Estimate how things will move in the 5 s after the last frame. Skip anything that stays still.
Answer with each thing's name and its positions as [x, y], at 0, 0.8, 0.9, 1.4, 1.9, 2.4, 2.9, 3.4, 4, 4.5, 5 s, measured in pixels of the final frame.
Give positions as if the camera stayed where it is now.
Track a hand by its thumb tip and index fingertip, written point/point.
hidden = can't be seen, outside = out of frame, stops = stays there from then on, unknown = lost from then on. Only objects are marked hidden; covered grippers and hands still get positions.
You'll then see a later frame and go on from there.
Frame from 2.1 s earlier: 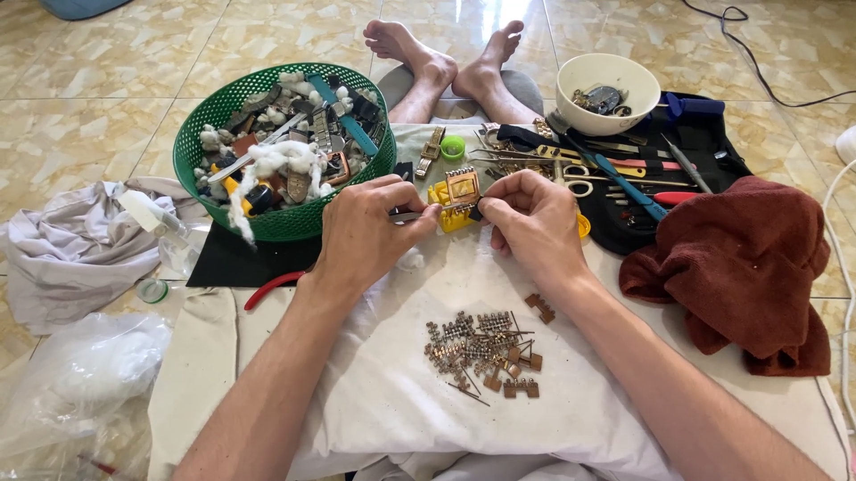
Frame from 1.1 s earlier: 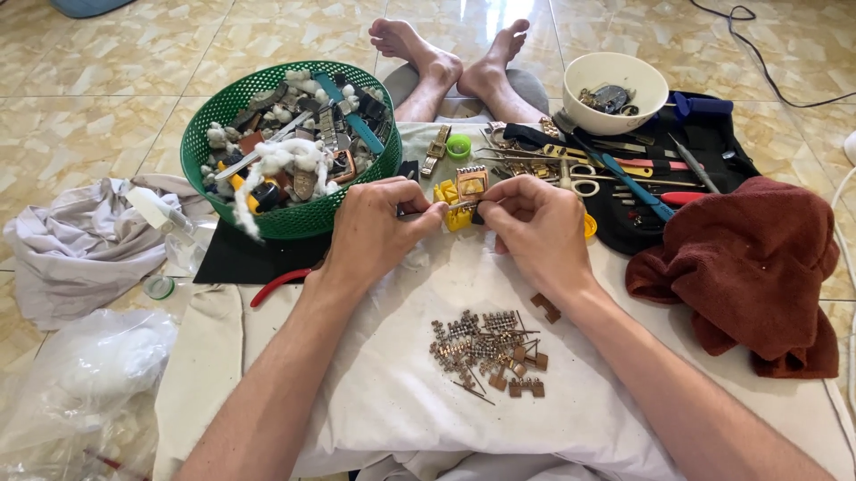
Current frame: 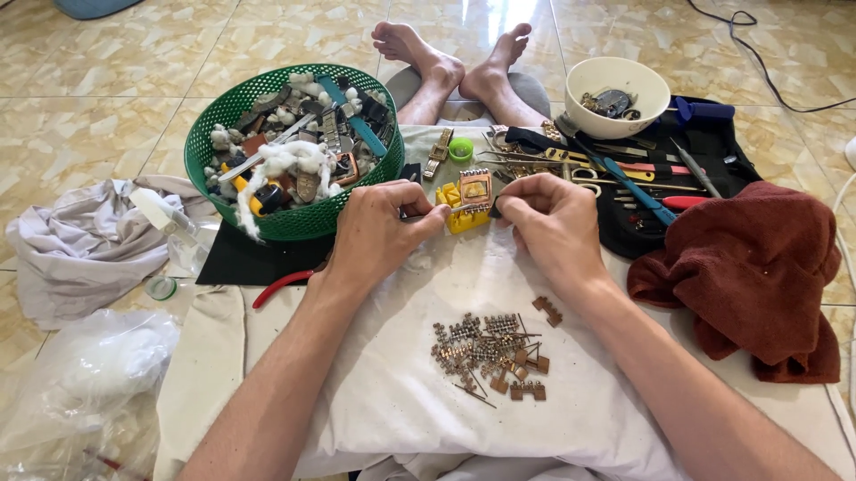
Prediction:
metal tweezers: [417, 218] [418, 217] [418, 217] [417, 216] [415, 214] [407, 204] [401, 204] [412, 198] stops
left hand: [439, 211]/[430, 222] [439, 213]/[430, 223] [439, 212]/[430, 221] [438, 211]/[431, 222] [436, 213]/[429, 217] [436, 194]/[429, 200] [424, 191]/[418, 203] [430, 191]/[419, 201] stops
right hand: [505, 205]/[500, 196] [511, 202]/[506, 192] [500, 200]/[498, 190] [505, 203]/[501, 191] [509, 201]/[505, 191] [514, 200]/[508, 191] [511, 198]/[505, 189] [510, 198]/[504, 188] [518, 179]/[504, 192] stops

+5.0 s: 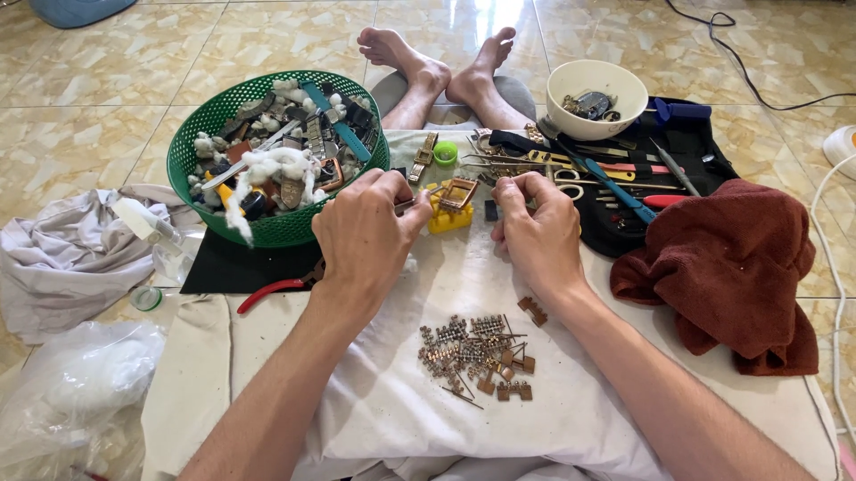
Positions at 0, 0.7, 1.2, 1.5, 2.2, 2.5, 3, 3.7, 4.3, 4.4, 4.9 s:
rose-gold square watch case: [457, 194] [437, 178] [425, 175] [419, 173] [408, 165] [406, 161] [355, 138] [354, 148] [362, 143] [363, 141] [421, 133]
yellow plastic holder block: [448, 214] [448, 214] [463, 198] [465, 201] [466, 202] [461, 201] [459, 202] [460, 203] [452, 213] [455, 214] [468, 208]
metal tweezers: [408, 203] [392, 189] [381, 187] [376, 187] [364, 182] [358, 180] [307, 161] [312, 167] [316, 164] [316, 163] [385, 143]
left hand: [423, 198]/[408, 208] [406, 183]/[386, 194] [395, 181]/[379, 191] [389, 179]/[371, 190] [377, 173]/[358, 184] [373, 168]/[353, 180] [320, 147]/[304, 163] [320, 157]/[309, 172] [325, 149]/[315, 167] [326, 149]/[316, 165] [382, 145]/[372, 156]
right hand: [506, 186]/[492, 199] [452, 225]/[470, 180] [461, 222]/[485, 178] [473, 211]/[500, 171] [471, 222]/[494, 167] [470, 226]/[489, 168] [465, 230]/[483, 174] [469, 229]/[483, 176] [460, 236]/[471, 182] [456, 237]/[471, 183] [459, 223]/[477, 183]

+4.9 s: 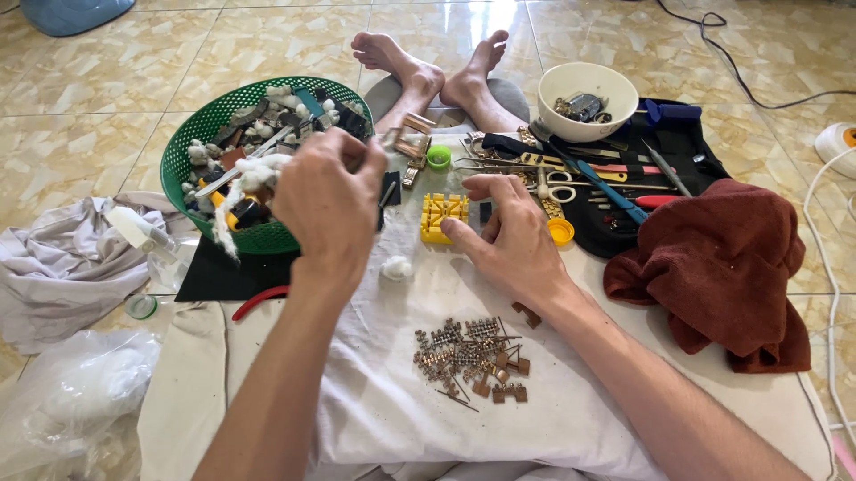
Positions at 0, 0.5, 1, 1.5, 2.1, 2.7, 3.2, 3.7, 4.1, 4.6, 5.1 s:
rose-gold square watch case: [412, 136] [502, 164] [593, 193] [610, 179] [603, 187] stops
yellow plastic holder block: [444, 218] [444, 218] [444, 218] [444, 218] [444, 218] [444, 218] [455, 231] [442, 236] [435, 231] stops
metal tweezers: [376, 147] [469, 163] [566, 179] [578, 181] [575, 174] [561, 153] [447, 172] [419, 163] [436, 184] stops
dark red towel: [714, 267] [714, 267] [714, 267] [714, 267] [714, 267] [714, 267] [714, 267] [714, 267] [727, 265] [747, 267] [753, 268]
left hand: [373, 149]/[363, 160] [463, 155]/[451, 164] [553, 173]/[538, 178] [569, 163]/[555, 173] [563, 165]/[547, 178] [551, 152]/[537, 160] [436, 185]/[433, 174] [410, 200]/[432, 190] [445, 256]/[431, 209] [450, 251]/[434, 204] [453, 251]/[429, 199]
right hand: [451, 226]/[468, 186] [451, 231]/[463, 187] [460, 254]/[458, 237] [455, 251]/[462, 243] [466, 251]/[468, 250] [466, 252]/[460, 238] [465, 253]/[469, 201] [450, 259]/[454, 206] [566, 222]/[563, 213] [626, 211]/[628, 192] [630, 212]/[640, 188]

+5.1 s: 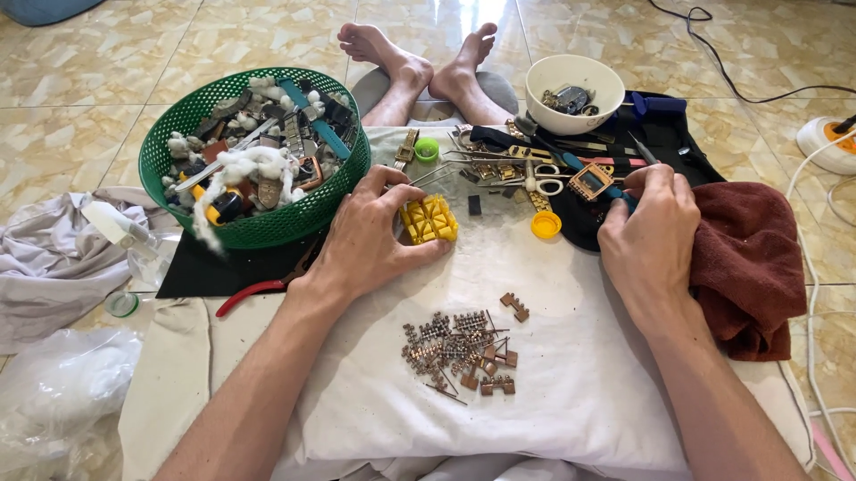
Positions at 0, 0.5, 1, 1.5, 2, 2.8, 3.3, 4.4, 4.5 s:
yellow plastic holder block: [428, 220] [428, 219] [428, 220] [422, 216] [402, 188] [409, 200] [392, 198] stops
metal tweezers: [427, 176] [427, 175] [427, 176] [408, 161] [387, 139] [446, 194] [479, 224] stops
blue toothbrush: [586, 172] [587, 158] [597, 152] [565, 169] [499, 240] [516, 210] [507, 217] [516, 189] [513, 193]
left hand: [444, 245]/[420, 192] [444, 245]/[419, 193] [445, 245]/[420, 192] [437, 242]/[416, 191] [426, 209]/[388, 167] [421, 206]/[424, 185] [469, 227]/[471, 213] [459, 214]/[478, 219] [456, 209]/[478, 212]
right hand: [622, 206]/[631, 181] [629, 196]/[631, 165] [640, 173]/[635, 152] [599, 182]/[599, 163] [545, 263]/[538, 243] [543, 232]/[546, 221] [506, 225]/[503, 194] [539, 205]/[540, 194] [536, 207]/[540, 198]

